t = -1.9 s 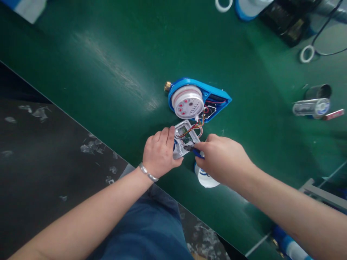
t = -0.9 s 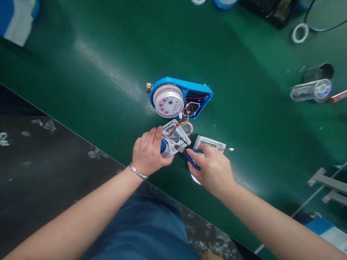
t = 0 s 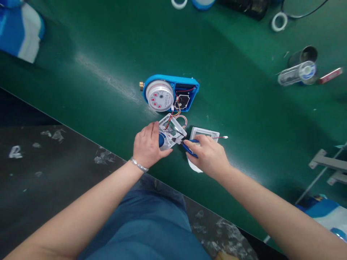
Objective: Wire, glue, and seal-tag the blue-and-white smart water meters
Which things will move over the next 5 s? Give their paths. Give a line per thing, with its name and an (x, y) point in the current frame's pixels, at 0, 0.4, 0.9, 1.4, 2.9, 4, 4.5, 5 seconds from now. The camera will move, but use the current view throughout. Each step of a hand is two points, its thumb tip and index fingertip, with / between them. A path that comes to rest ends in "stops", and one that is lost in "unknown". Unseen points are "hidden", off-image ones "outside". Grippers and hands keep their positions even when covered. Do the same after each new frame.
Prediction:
white meter cover with blue disc: (169, 134) (172, 138) (174, 134) (167, 135) (167, 135) (180, 141) (184, 142) (181, 145)
blue-handled cutting pliers: (188, 147) (197, 153) (185, 141) (179, 135) (177, 132) (174, 162) (166, 154) (178, 165)
blue water meter body with white dial: (170, 93) (170, 93) (170, 93) (170, 93) (170, 93) (170, 93) (170, 93) (160, 104)
left hand: (170, 148)/(158, 121) (163, 152)/(164, 131) (177, 135)/(177, 135) (169, 137)/(168, 134) (170, 131)/(163, 133) (154, 144)/(160, 138) (179, 136)/(177, 136) (174, 138)/(171, 136)
right hand: (189, 152)/(185, 142) (194, 161)/(201, 148) (178, 147)/(191, 142) (180, 142)/(187, 138) (183, 140)/(183, 136) (169, 169)/(176, 162) (162, 161)/(171, 152) (175, 172)/(180, 161)

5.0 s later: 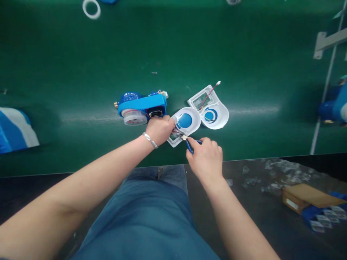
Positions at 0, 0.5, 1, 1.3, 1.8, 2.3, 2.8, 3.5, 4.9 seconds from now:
left hand: (172, 125)/(170, 125) (181, 145)/(168, 121) (181, 142)/(168, 121) (181, 144)/(169, 121) stops

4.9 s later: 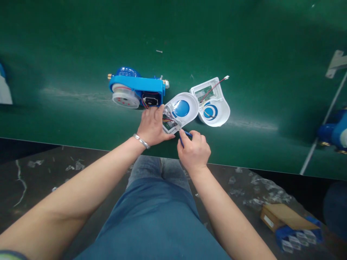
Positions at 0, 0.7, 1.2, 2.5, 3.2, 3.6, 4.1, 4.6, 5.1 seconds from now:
white meter cover with blue disc: (179, 113) (179, 115) (179, 113) (177, 111) (178, 111) (178, 111) (174, 123) (160, 135) (155, 135)
blue-handled cutting pliers: (184, 136) (186, 133) (185, 134) (181, 129) (185, 134) (185, 134) (205, 121) (177, 136) (168, 139)
left hand: (173, 137)/(164, 105) (170, 127)/(173, 126) (176, 133)/(171, 121) (176, 129)/(166, 104) (176, 130)/(164, 104) (176, 131)/(163, 104) (161, 132)/(171, 109) (161, 142)/(147, 128) (166, 148)/(142, 129)
right hand: (182, 139)/(181, 130) (185, 139)/(184, 130) (183, 139)/(184, 131) (183, 131)/(183, 129) (184, 137)/(182, 128) (184, 137)/(181, 128) (192, 126)/(202, 111) (173, 140)/(177, 131) (168, 142)/(163, 132)

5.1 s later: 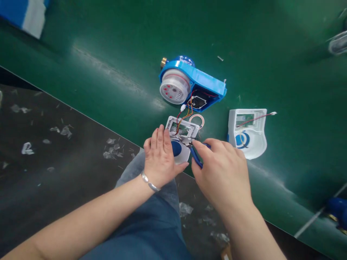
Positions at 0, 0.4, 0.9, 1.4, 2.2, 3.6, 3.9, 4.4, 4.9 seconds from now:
blue-handled cutting pliers: (197, 152) (187, 149) (190, 148) (192, 146) (187, 145) (188, 139) (191, 144) (189, 152) (191, 149)
left hand: (184, 159)/(169, 129) (179, 159)/(168, 130) (174, 160)/(173, 139) (173, 160)/(177, 139) (169, 160)/(173, 138) (174, 158)/(166, 128) stops
right hand: (196, 156)/(194, 143) (188, 154)/(188, 146) (193, 153)/(193, 149) (193, 150)/(192, 141) (192, 149)/(192, 146) (190, 143)/(185, 138) (190, 148)/(186, 141) (189, 153)/(186, 145) (188, 151)/(185, 143)

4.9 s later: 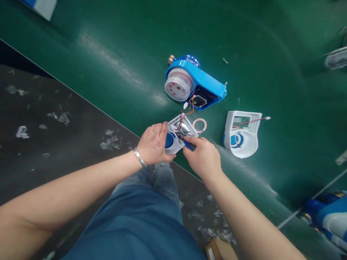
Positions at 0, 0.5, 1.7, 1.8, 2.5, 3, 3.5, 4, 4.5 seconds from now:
white meter cover with blue disc: (177, 134) (177, 135) (176, 136) (177, 136) (177, 134) (176, 135) (176, 135) (195, 145) (196, 143)
blue-handled cutting pliers: (189, 144) (186, 148) (186, 148) (186, 149) (188, 143) (187, 148) (187, 147) (211, 147) (213, 150)
left hand: (172, 153)/(168, 124) (172, 151)/(168, 124) (172, 152)/(166, 124) (172, 153)/(166, 124) (172, 153)/(167, 123) (172, 152)/(168, 124) (172, 152)/(166, 123) (179, 151)/(181, 143) (189, 137)/(185, 137)
right hand: (187, 146)/(184, 139) (185, 149)/(184, 140) (184, 149)/(183, 141) (184, 149)/(183, 140) (186, 146)/(184, 139) (184, 149)/(183, 140) (185, 150)/(183, 141) (210, 153)/(214, 145) (198, 154)/(212, 148)

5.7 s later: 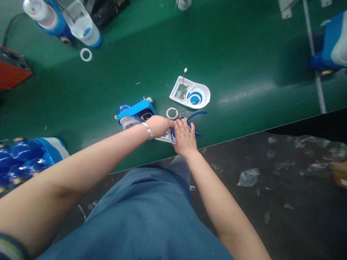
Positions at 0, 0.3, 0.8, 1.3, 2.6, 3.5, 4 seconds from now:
left hand: (169, 128)/(172, 128) (165, 131)/(163, 132) (161, 133)/(160, 134) (165, 131)/(163, 132) (165, 131)/(160, 132) (164, 130)/(162, 134) (163, 131)/(161, 135)
right hand: (177, 139)/(175, 122) (177, 139)/(174, 122) (173, 136)/(175, 120) (174, 136)/(174, 120) (173, 137)/(173, 120) (166, 137)/(170, 118) unknown

